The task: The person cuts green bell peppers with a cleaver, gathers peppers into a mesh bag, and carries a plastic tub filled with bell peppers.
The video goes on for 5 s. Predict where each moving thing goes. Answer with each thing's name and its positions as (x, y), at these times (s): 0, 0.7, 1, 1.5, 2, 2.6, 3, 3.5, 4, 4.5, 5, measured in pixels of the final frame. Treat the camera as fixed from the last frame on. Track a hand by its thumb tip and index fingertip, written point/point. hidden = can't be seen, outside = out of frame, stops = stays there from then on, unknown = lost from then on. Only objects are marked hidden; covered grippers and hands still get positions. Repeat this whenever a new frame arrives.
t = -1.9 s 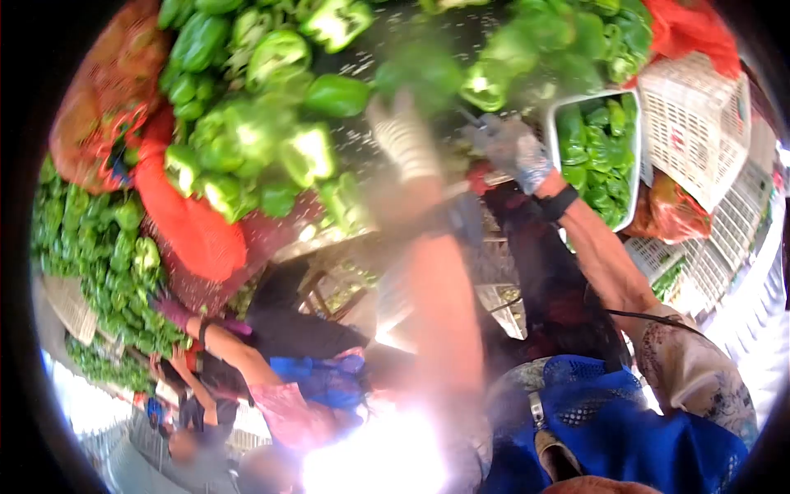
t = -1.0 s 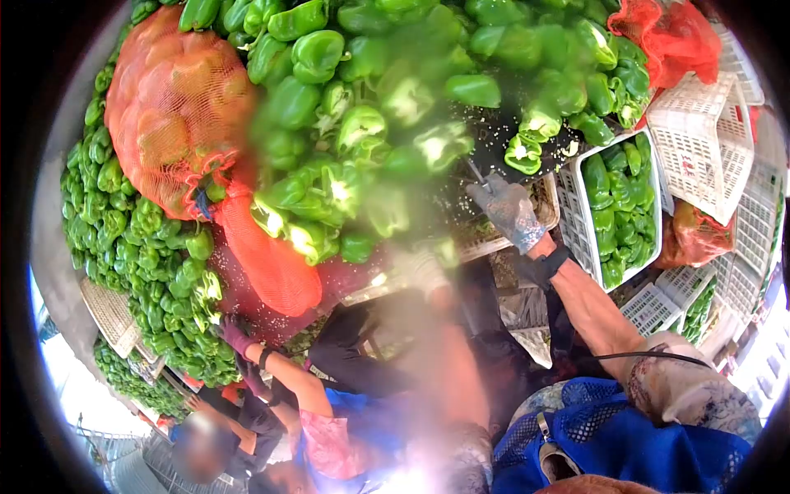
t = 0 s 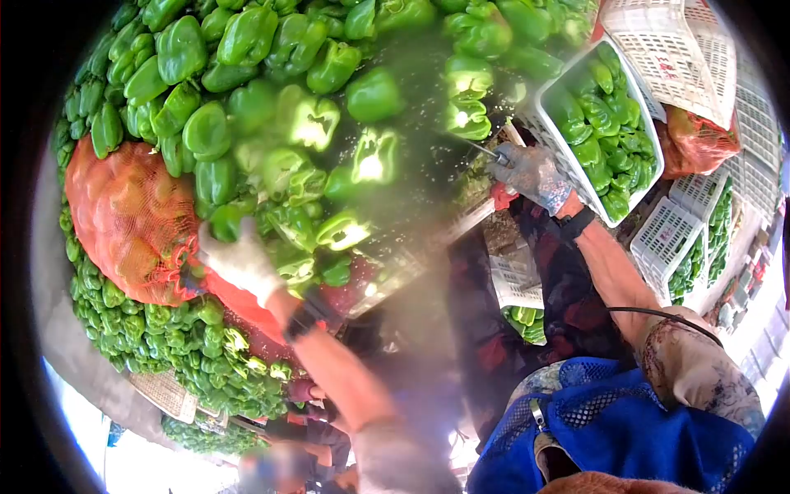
cleaver with dark blade: (469, 143) (489, 136) (492, 134) (494, 133) (417, 189) (446, 167) (395, 170) (300, 208) (455, 141) (466, 178) (484, 136)
green bell pepper: (228, 222) (433, 127) (428, 129) (428, 147) (341, 180) hidden hidden hidden hidden hidden hidden
green bell pepper: hidden hidden hidden hidden hidden (217, 161) (353, 227) (318, 230) (367, 189) stops
green bell pepper: hidden hidden hidden hidden hidden hidden hidden hidden (391, 148) (426, 137) (434, 135)
left hand: (247, 216)/(205, 220) (464, 138)/(413, 119) (457, 141)/(411, 127) (463, 146)/(412, 140) (369, 183)/(326, 178) (232, 170)/(190, 160) (350, 229)/(317, 237) (297, 247)/(278, 275) (404, 136)/(364, 156) (406, 161)/(395, 156) (411, 150)/(400, 153)
right hand: (490, 174)/(498, 164) (508, 167)/(507, 157) (518, 182)/(515, 155) (520, 178)/(509, 166) (453, 226)/(443, 213) (463, 202)/(471, 188) (406, 211)/(407, 197) (370, 248)/(355, 235) (490, 170)/(473, 165) (484, 196)/(485, 183) (516, 188)/(501, 173)

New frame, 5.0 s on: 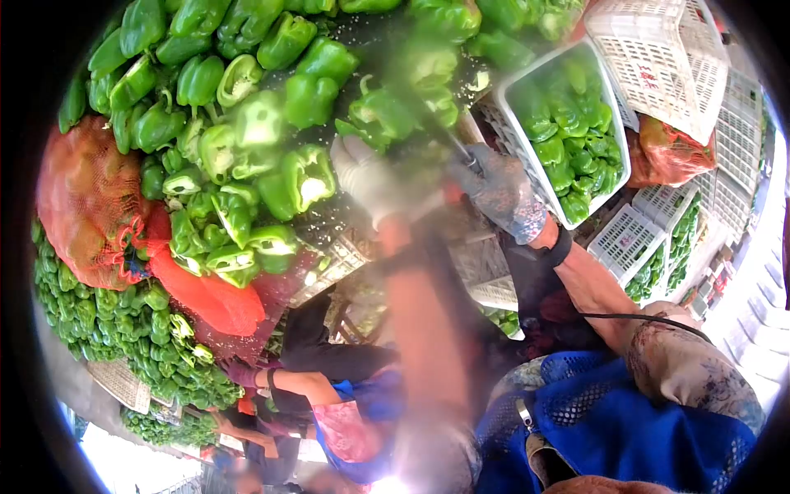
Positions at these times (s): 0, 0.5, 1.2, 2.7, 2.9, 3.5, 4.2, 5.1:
cleaver with dark blade: (432, 121) (432, 82) (371, 132) (369, 144) (364, 142) (378, 144) (345, 157) (413, 112)
green bell pepper: hidden hidden (166, 140) (344, 116) (349, 116) (288, 140) hidden hidden
green bell pepper: hidden hidden hidden hidden hidden hidden (170, 178) (322, 123)
left hand: (352, 132)/(343, 135) (410, 118)/(362, 104) (194, 138)/(159, 137) (341, 134)/(314, 131) (342, 136)/(311, 129) (303, 128)/(270, 138) (189, 173)/(151, 172) (351, 134)/(288, 116)
right hand: (462, 179)/(447, 162) (459, 136)/(447, 115) (392, 153)/(404, 143) (404, 171)/(411, 165) (390, 161)/(398, 154) (412, 189)/(416, 173) (369, 197)/(384, 178) (426, 154)/(427, 137)

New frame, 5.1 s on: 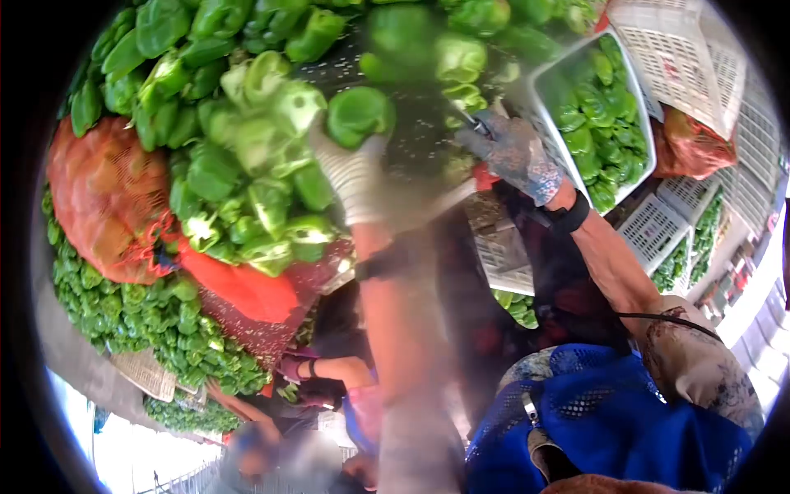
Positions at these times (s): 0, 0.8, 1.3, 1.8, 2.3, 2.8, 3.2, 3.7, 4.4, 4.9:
cleaver with dark blade: (451, 106) (431, 138) (436, 126) (325, 192) (397, 125) (413, 122) (422, 116) (433, 117) (415, 147) (395, 126)
green bell pepper: (359, 116) (388, 120) (386, 135) (264, 202) hidden hidden hidden hidden hidden hidden
green bell pepper with stem: hidden hidden hidden hidden (163, 85) (193, 125) (407, 140) (412, 136) (382, 122) (368, 102)
left hand: (389, 127)/(324, 109) (411, 138)/(352, 126) (412, 150)/(368, 138) (268, 170)/(239, 191) (183, 96)/(130, 101) (231, 116)/(167, 117) (381, 145)/(373, 145) (398, 139)/(388, 135) (387, 146)/(355, 137) (371, 131)/(348, 122)
right hand: (464, 147)/(465, 130) (445, 160)/(439, 149) (475, 160)/(468, 152) (380, 219)/(380, 207) (439, 161)/(451, 149) (447, 156)/(445, 142) (465, 164)/(460, 151) (478, 168)/(474, 153) (490, 174)/(494, 164) (482, 154)/(477, 146)

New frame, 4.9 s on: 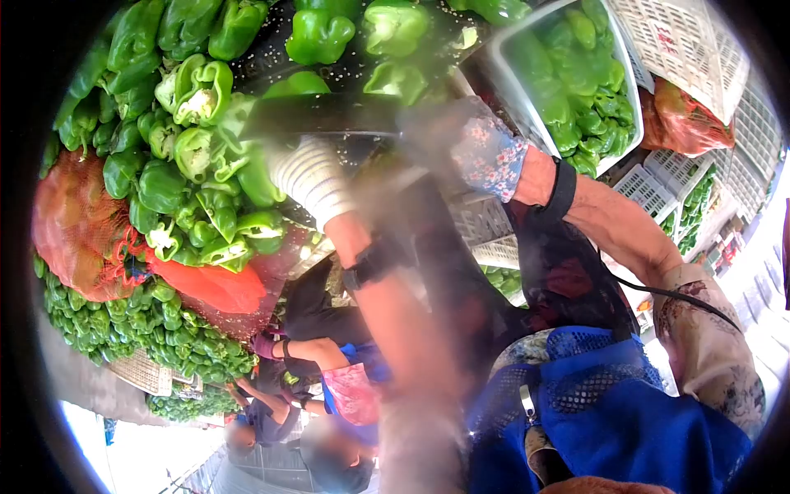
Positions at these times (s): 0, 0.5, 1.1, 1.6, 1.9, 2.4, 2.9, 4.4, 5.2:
cleaver with dark blade: (321, 119) (300, 109) (290, 108) (315, 82) (319, 112) (284, 120) (298, 99) (378, 106) (352, 129)
green bell pepper with stem: (296, 91) (295, 85) (295, 84) (310, 119) (308, 115) (280, 116) (281, 135) hidden hidden
green bell pepper: hidden hidden hidden hidden hidden hidden hidden (106, 62) (300, 107)
left hand: (301, 124)/(278, 116) (299, 120)/(276, 114) (307, 111)/(272, 114) (336, 137)/(288, 141) (337, 133)/(301, 131) (309, 143)/(305, 135) (250, 145)/(267, 128) (131, 36)/(116, 64) (279, 141)/(270, 138)
right hand: (424, 140)/(418, 130) (396, 125)/(404, 113) (384, 123)/(382, 114) (394, 138)/(406, 119) (384, 165)/(391, 151) (361, 147)/(366, 144) (368, 137)/(371, 130) (410, 139)/(425, 134) (388, 172)/(393, 148)

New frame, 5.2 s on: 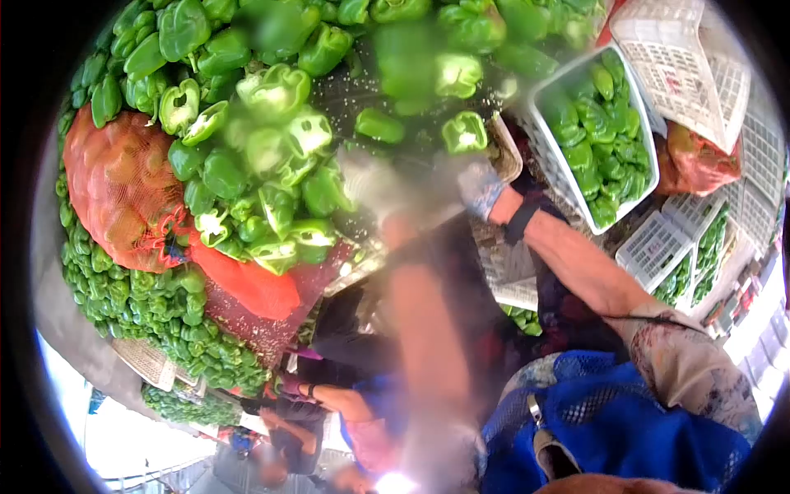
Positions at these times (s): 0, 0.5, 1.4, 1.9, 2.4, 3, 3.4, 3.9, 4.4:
cleaver with dark blade: (413, 154) (456, 143) (452, 126) (430, 162) (406, 167) (405, 95) (411, 169) (425, 157) (416, 177)
green bell pepper: hidden (292, 21) (373, 166) (381, 155) (383, 146) hidden hidden hidden hidden
green bell pepper: (323, 49) (323, 49) (323, 49) (323, 49) (323, 49) (305, 40) (282, 51) (382, 152) (381, 154)
left hand: (355, 152)/(344, 150) (315, 38)/(301, 48) (378, 169)/(378, 154) (370, 170)/(380, 160) (368, 173)/(369, 168) (309, 55)/(272, 49) (301, 48)/(261, 50) (393, 161)/(354, 160) (379, 175)/(359, 168)
right hand: (441, 194)/(446, 175) (480, 177)/(467, 164) (479, 162)/(473, 152) (472, 197)/(470, 187) (449, 188)/(451, 180) (439, 152)/(455, 137) (446, 182)/(450, 168) (463, 191)/(449, 177) (456, 188)/(455, 183)

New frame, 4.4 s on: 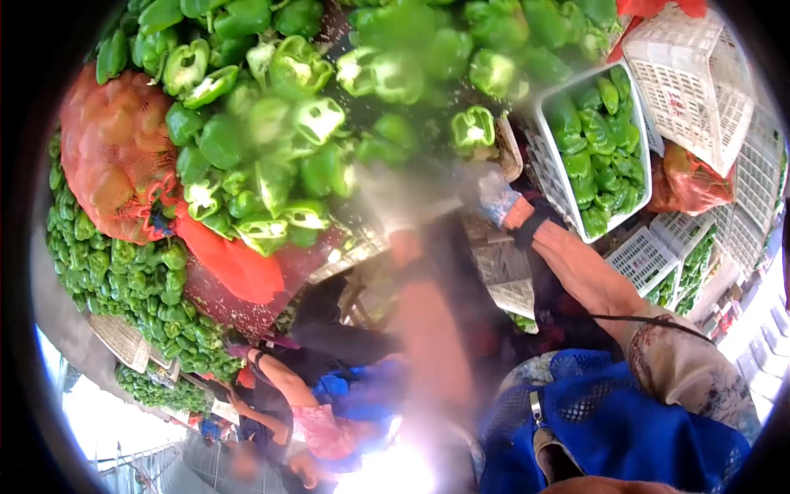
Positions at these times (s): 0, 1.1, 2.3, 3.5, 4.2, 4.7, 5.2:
cleaver with dark blade: (420, 167) (409, 132) outside outside outside outside outside
left hand: (385, 159)/(364, 150) (238, 3)/(206, 11) (325, 57)/(247, 48) unknown
right hand: (459, 181)/(457, 176) (445, 170)/(440, 161) outside outside outside outside outside

